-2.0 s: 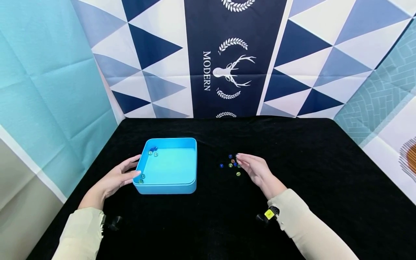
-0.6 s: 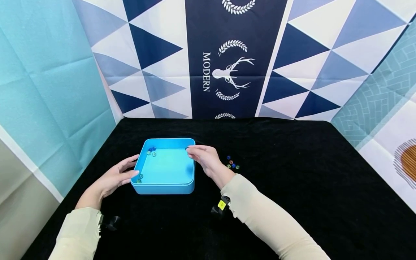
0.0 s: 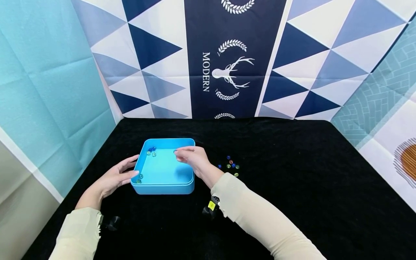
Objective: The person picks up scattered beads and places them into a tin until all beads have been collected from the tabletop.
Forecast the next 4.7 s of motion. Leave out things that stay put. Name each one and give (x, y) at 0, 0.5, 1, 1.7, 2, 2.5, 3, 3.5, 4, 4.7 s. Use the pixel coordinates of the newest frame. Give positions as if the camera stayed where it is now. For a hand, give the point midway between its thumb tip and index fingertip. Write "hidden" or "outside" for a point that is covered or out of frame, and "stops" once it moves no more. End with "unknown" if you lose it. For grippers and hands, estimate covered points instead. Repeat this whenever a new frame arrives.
blue glass marble: (176, 152) (151, 161) stops
green glass marble: (237, 167) (237, 167) (237, 167) (237, 167) (237, 167) (237, 167) (237, 167) (237, 167) (237, 167) (234, 159)
right hand: (182, 152) (183, 153) (192, 158) (209, 168) (220, 168) (238, 163) (249, 165) (246, 167) (245, 167) (241, 160)

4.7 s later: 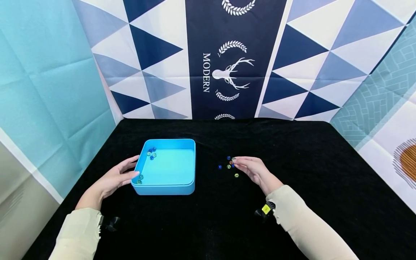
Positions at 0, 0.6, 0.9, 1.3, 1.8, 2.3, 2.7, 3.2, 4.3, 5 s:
green glass marble: (234, 159) (221, 154) (213, 152) (202, 150) (185, 151) (174, 152) (149, 167) stops
right hand: (241, 161) (228, 156) (220, 154) (209, 152) (191, 151) (180, 153) (178, 154) (184, 156) (211, 167) (232, 167)

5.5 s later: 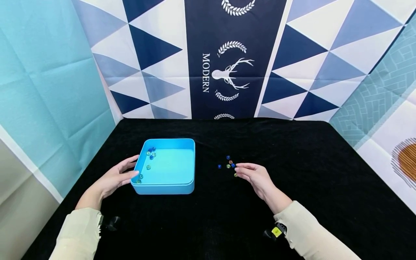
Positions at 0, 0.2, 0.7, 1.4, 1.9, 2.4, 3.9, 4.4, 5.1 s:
yellow-green glass marble: (235, 175) (235, 175) (235, 175) (235, 170) (228, 162) (216, 157) (178, 148) (148, 161) (148, 161)
right hand: (243, 167) (244, 169) (243, 174) (241, 170) (235, 163) (223, 158) (185, 149) (183, 149) (198, 156)

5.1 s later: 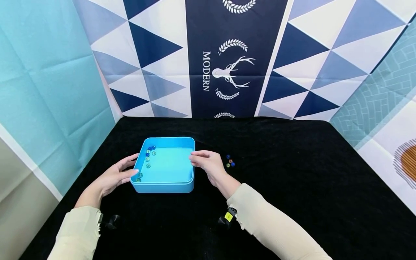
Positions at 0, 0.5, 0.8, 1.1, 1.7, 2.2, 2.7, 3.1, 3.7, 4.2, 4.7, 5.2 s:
blue glass marble: (233, 165) (233, 165) (233, 165) (233, 165) (233, 165) (233, 165) (233, 164) (233, 159) (227, 153) (215, 148) (202, 145) (189, 143)
right hand: (197, 155) (209, 160) (216, 162) (227, 161) (243, 163) (242, 165) (240, 165) (241, 161) (235, 154) (223, 150) (210, 148) (194, 147)

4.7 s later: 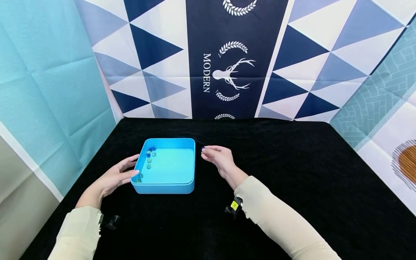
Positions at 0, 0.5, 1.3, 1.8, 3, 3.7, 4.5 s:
blue glass marble: (203, 148) (188, 146) (169, 147) (142, 174) stops
right hand: (210, 149) (194, 148) (175, 148) (175, 152) (204, 160) (231, 160) (241, 162)

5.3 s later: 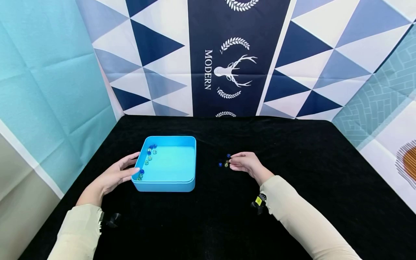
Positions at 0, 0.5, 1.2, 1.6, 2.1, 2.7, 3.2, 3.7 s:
orange glass marble: (230, 161) (227, 163) (228, 156) (220, 149) (205, 143) (186, 138) (171, 141) (169, 160)
right hand: (237, 160) (233, 161) (235, 157) (226, 151) (212, 144) (192, 140) (177, 142) (176, 144)

